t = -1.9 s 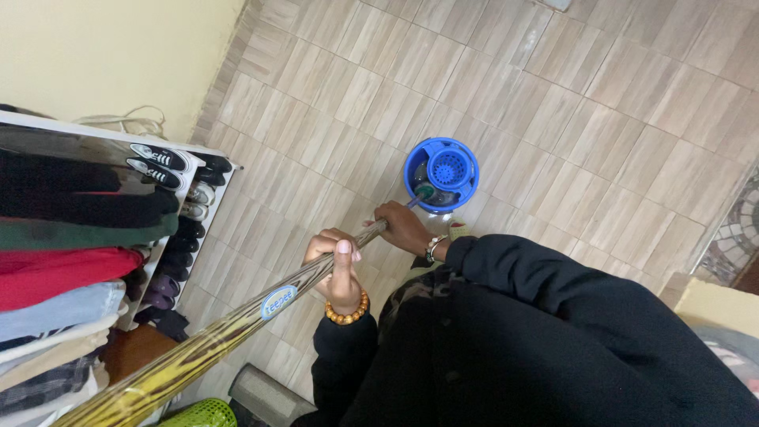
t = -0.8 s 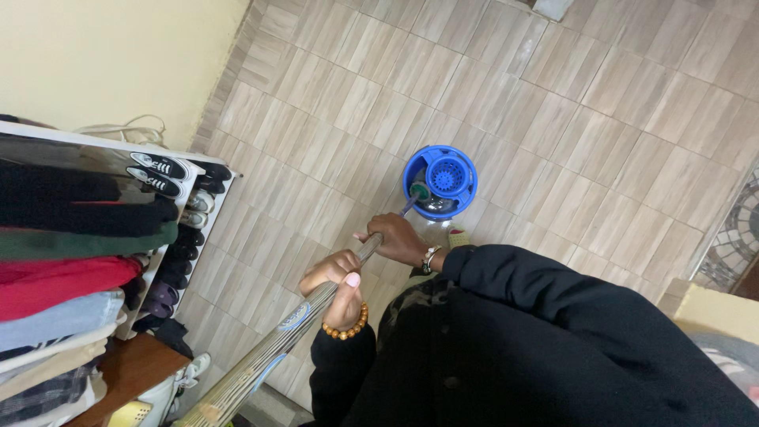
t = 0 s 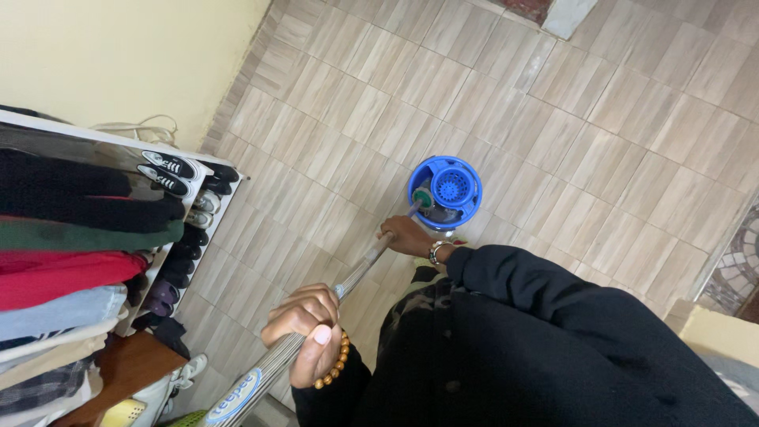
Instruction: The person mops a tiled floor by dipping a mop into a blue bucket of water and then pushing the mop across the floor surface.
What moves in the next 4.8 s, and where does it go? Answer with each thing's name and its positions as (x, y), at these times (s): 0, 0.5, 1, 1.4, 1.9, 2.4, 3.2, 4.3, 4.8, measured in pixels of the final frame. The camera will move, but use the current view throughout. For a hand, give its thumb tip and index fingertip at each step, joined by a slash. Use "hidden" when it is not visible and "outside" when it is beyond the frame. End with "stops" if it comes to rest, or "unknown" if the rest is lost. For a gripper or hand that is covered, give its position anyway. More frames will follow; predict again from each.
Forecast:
mop with wood-patterned handle: (356, 275) (350, 283) (339, 282) (322, 292) (328, 281) (339, 260) (333, 260) (334, 254) (326, 249)
left hand: (323, 334)/(313, 340) (291, 381)/(281, 380) (279, 343)/(279, 352) (253, 388)/(207, 412) (210, 415)/(186, 418) (178, 410)/(187, 408) (173, 391)/(232, 345) (218, 341)/(254, 332) (208, 314)/(229, 310)
right hand: (378, 237)/(388, 238) (384, 251)/(377, 245) (375, 252)/(372, 248) (352, 255)/(357, 258) (348, 238)/(362, 247) (364, 219)/(377, 227) (384, 225)/(387, 222) (378, 230)/(372, 222) (369, 218)/(373, 214)

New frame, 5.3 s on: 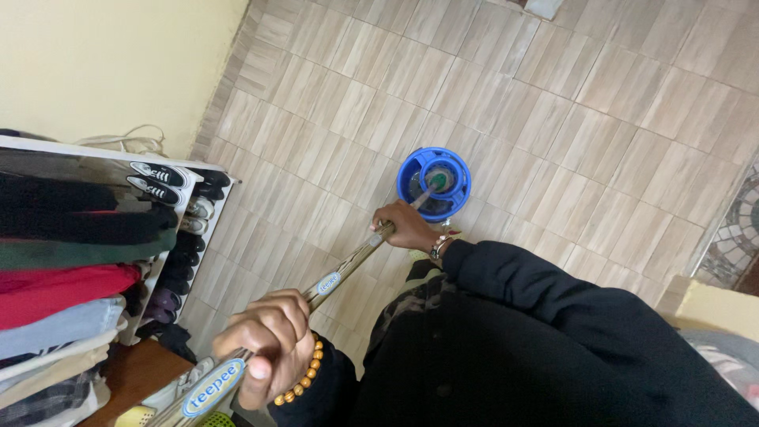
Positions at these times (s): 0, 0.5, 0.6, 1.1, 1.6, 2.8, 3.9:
mop with wood-patterned handle: (338, 274) (348, 271) (342, 267) (331, 267) (329, 264) (334, 243) (365, 221)
blue mop bucket with wringer: (434, 184) (434, 184) (434, 184) (434, 184) (434, 184) (459, 169) (497, 169)
left hand: (260, 367)/(268, 360) (281, 331)/(291, 338) (269, 322)/(274, 324) (218, 323)/(239, 347) (240, 316)/(239, 332) (247, 272)/(245, 288) (264, 226)/(293, 239)
right hand: (384, 233)/(376, 228) (379, 226)/(390, 226) (374, 224)/(385, 225) (371, 224)/(378, 224) (372, 226)/(380, 227) (395, 214)/(395, 213) (433, 199)/(436, 200)

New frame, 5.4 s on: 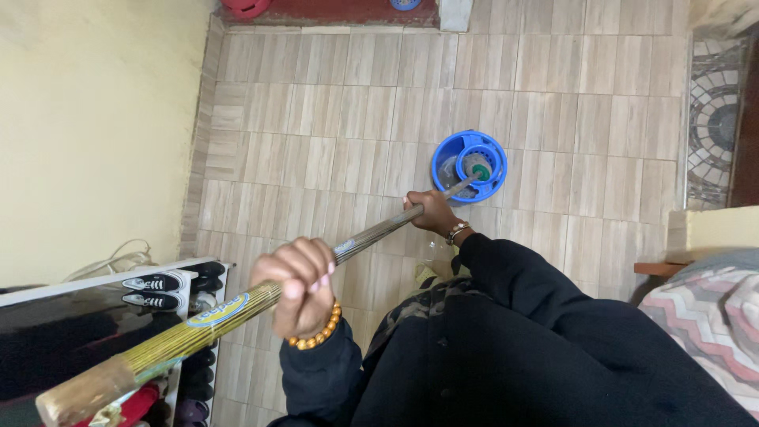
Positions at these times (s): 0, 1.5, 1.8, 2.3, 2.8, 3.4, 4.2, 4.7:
mop with wood-patterned handle: (356, 244) (377, 246) (377, 243) (378, 246) (360, 253) (374, 260) (385, 262) (397, 261)
left hand: (294, 284)/(293, 288) (343, 292)/(316, 298) (338, 284)/(312, 293) (330, 278)/(321, 279) (279, 307)/(269, 297) (299, 305)/(315, 316) (338, 303)/(335, 320) (373, 310)/(360, 321)
right hand: (403, 200)/(415, 209) (411, 194)/(423, 206) (411, 195)/(423, 206) (411, 196)/(423, 206) (408, 203)/(419, 210) (419, 225)/(421, 221) (416, 214)/(426, 217) (420, 205)/(431, 213)

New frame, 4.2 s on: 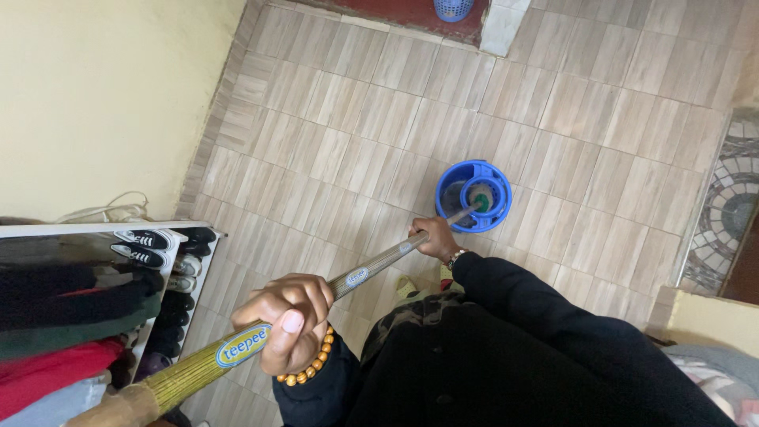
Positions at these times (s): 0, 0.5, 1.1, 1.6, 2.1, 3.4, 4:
mop with wood-patterned handle: (362, 274) (372, 276) (376, 268) (359, 246) (346, 238) (351, 261) (352, 264)
left hand: (292, 315)/(287, 329) (321, 333)/(309, 337) (332, 321)/(315, 323) (291, 266)/(285, 285) (271, 247)/(267, 267) (277, 296)/(280, 309) (289, 306)/(279, 314)
right hand: (408, 230)/(417, 235) (414, 222)/(423, 232) (417, 218)/(426, 228) (411, 212)/(420, 219) (406, 211)/(414, 217) (408, 224)/(414, 226) (411, 230)/(414, 227)

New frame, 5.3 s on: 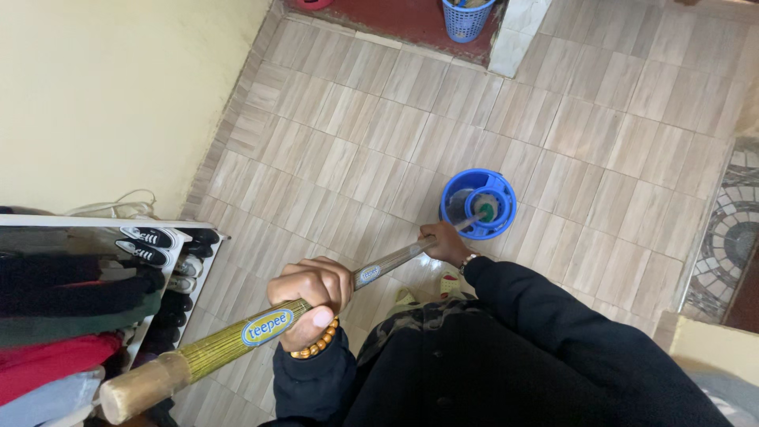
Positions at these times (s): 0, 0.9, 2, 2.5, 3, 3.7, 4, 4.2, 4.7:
mop with wood-patterned handle: (371, 273) (390, 267) (421, 264) (429, 264) (428, 265) (410, 274) (395, 274) (379, 280) (327, 291)
left hand: (327, 315)/(317, 314) (339, 257)/(349, 282) (421, 269)/(397, 294) (441, 279)/(408, 300) (436, 281)/(402, 299) (399, 296)/(370, 312) (362, 301)/(344, 317) (336, 305)/(322, 324) (191, 353)/(198, 358)
right hand: (421, 242)/(425, 242) (422, 239)/(426, 243) (434, 228)/(442, 241) (439, 227)/(446, 240) (438, 229)/(445, 242) (431, 236)/(441, 242) (428, 235)/(436, 239) (421, 235)/(430, 243) (408, 251)/(406, 248)

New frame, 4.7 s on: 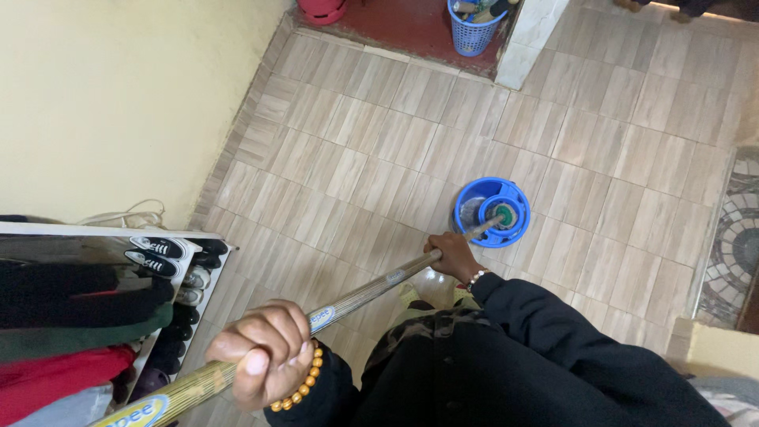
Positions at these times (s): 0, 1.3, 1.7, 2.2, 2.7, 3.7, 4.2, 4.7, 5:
mop with wood-patterned handle: (362, 297) (299, 303) (295, 279) (304, 261) (321, 253) (374, 226) (389, 193) (425, 176) (442, 181)
left hand: (255, 358)/(258, 363) outside outside (253, 337)/(244, 335) (306, 296)/(300, 291) (384, 227)/(380, 214) (372, 256)/(404, 243) (416, 223)/(431, 235) (444, 174)/(437, 168)
right hand: (431, 255)/(429, 253) (357, 227)/(370, 236) (341, 216)/(358, 217) (335, 212)/(340, 205) (344, 221)/(346, 213) (342, 218)/(350, 216) (379, 243)/(391, 237) (401, 214)/(437, 224) (431, 196)/(456, 212)

